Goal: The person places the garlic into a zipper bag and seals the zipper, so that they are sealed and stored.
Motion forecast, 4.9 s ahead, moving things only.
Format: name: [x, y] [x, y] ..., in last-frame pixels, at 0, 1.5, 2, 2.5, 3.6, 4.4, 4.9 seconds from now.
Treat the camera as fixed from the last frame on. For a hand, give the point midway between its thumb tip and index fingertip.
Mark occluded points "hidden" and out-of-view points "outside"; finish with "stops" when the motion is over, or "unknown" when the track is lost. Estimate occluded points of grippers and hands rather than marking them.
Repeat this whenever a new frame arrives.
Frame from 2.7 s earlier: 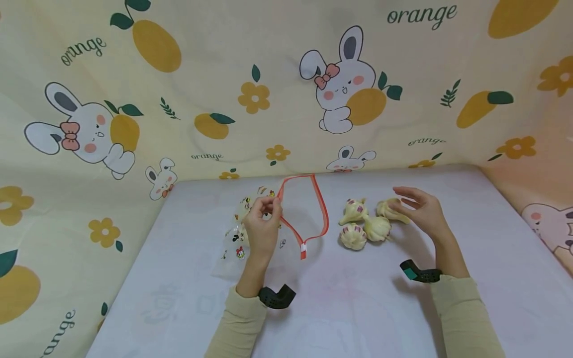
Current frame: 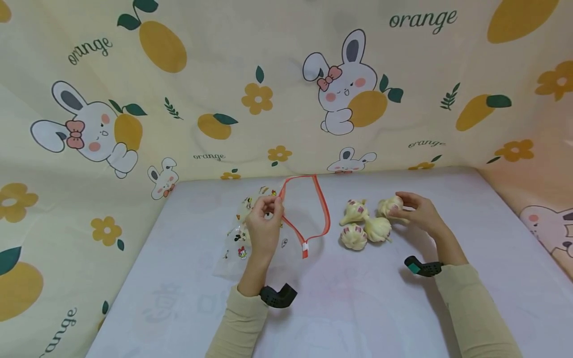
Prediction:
garlic bulb: [389, 208] [382, 195] [375, 193] [368, 196] [349, 198] [334, 205] [329, 208]
right hand: [397, 202] [389, 192] [383, 191] [375, 193] [356, 195] [344, 203] [338, 206]

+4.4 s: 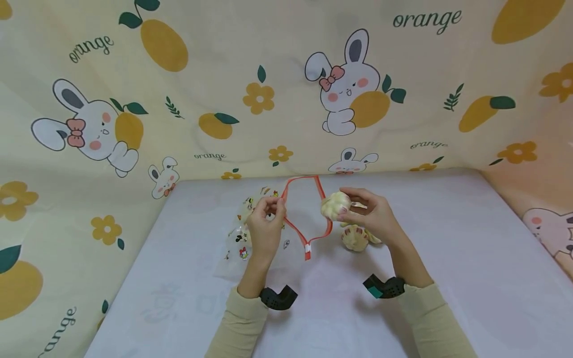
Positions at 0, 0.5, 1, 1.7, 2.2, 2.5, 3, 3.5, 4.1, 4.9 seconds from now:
garlic bulb: [336, 206] [330, 209] [323, 214] [312, 223] hidden hidden hidden hidden hidden hidden
garlic bulb: [375, 237] [375, 237] [375, 237] [375, 237] [375, 237] [375, 237] [375, 237] [375, 237] [383, 229] [384, 227]
right hand: [345, 204] [340, 207] [333, 212] [325, 218] [339, 213] [354, 212] [379, 211] [384, 217] [384, 225] [384, 228]

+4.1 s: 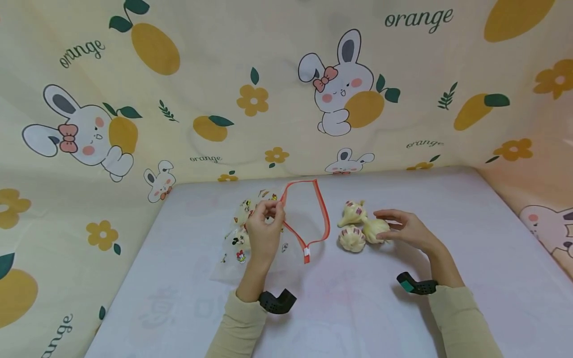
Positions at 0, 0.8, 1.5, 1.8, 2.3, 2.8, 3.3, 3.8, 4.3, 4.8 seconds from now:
garlic bulb: [376, 231] [377, 229] [378, 228] [378, 227] [377, 225] [376, 222] [378, 220] [374, 217] [369, 215] [365, 213]
right hand: [381, 225] [381, 228] [382, 228] [383, 226] [380, 225] [381, 223] [383, 220] [380, 217] [376, 216] [371, 212]

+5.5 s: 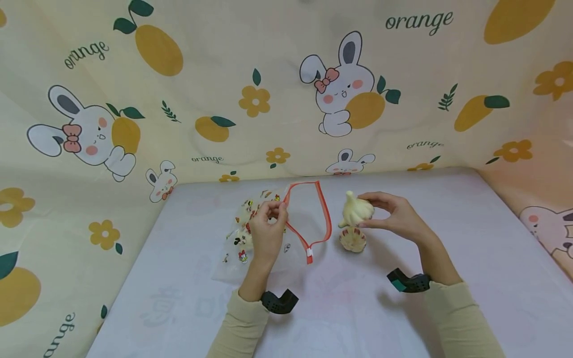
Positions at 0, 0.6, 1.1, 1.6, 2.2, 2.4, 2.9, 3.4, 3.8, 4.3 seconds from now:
garlic bulb: [357, 211] [350, 212] [342, 213] [336, 214] [328, 217] [325, 219] [321, 221] [317, 223] [290, 227] [290, 227]
right hand: [363, 212] [356, 214] [349, 215] [342, 215] [333, 219] [331, 220] [327, 221] [323, 224] [325, 225] [334, 227]

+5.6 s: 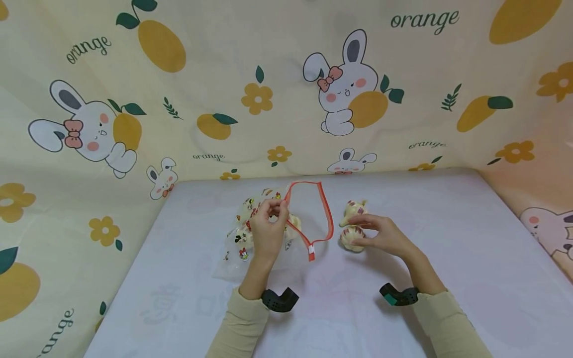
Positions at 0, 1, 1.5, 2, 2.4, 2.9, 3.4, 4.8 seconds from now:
garlic bulb: [353, 238] [353, 237] [353, 237] [352, 237] [352, 236] [351, 234] [350, 229] [345, 219]
right hand: [355, 232] [357, 234] [356, 235] [357, 235] [357, 235] [356, 232] [355, 227] [350, 218]

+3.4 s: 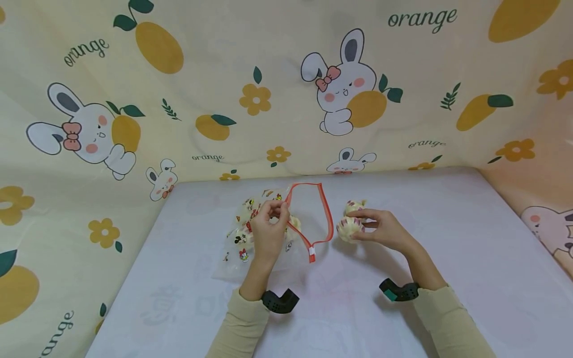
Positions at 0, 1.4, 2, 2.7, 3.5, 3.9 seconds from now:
garlic bulb: [349, 229] [344, 220] [337, 218] [329, 220] [323, 221] [321, 222]
right hand: [355, 227] [349, 218] [343, 217] [336, 219] [329, 220] [327, 220]

